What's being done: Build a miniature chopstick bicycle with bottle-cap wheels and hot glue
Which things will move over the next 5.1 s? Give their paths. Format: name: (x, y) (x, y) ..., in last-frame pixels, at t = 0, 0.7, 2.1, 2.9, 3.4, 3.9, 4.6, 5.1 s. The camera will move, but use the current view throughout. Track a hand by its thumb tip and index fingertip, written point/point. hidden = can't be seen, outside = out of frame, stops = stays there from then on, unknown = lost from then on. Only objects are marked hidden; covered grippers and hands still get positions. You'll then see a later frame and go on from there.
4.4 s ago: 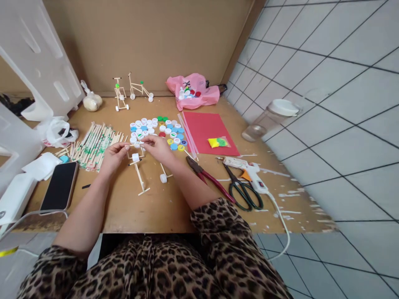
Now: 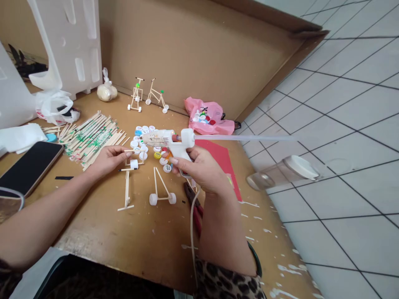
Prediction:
white hot glue gun: (175, 143) (169, 151) (168, 151) (167, 150) (167, 150) (169, 151) (166, 150) (166, 150)
right hand: (166, 157)/(165, 151) (163, 159)/(167, 159) (164, 159)/(170, 163) (164, 159)/(171, 165) (164, 159)/(170, 166) (165, 159)/(173, 166) (162, 159)/(168, 164) (162, 159)/(169, 165)

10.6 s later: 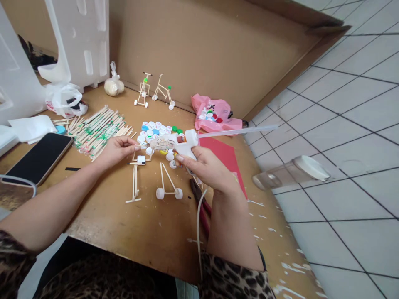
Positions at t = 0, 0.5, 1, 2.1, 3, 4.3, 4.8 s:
white hot glue gun: (180, 145) (181, 144) (181, 144) (184, 142) (250, 195) (248, 216) (248, 216)
right hand: (174, 155)/(177, 159) (175, 154)/(176, 159) (175, 155)/(179, 160) (174, 150)/(176, 155) (245, 193)/(247, 206) (151, 175)/(146, 177) (132, 169)/(130, 169)

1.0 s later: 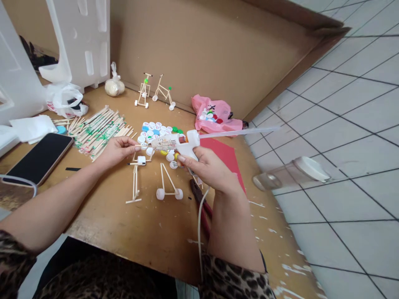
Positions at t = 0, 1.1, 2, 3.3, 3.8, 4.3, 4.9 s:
chopstick frame with black-tipped handlebar: (135, 182) (135, 182) (135, 182) (135, 182) (133, 181) (131, 182) (150, 153)
white hot glue gun: (181, 145) (185, 143) (251, 196) (248, 216) stops
right hand: (176, 155)/(179, 160) (175, 151)/(176, 155) (245, 193)/(248, 207) (151, 176)/(146, 178) (132, 169)/(130, 169) (127, 171)/(127, 171) (147, 133)/(153, 140)

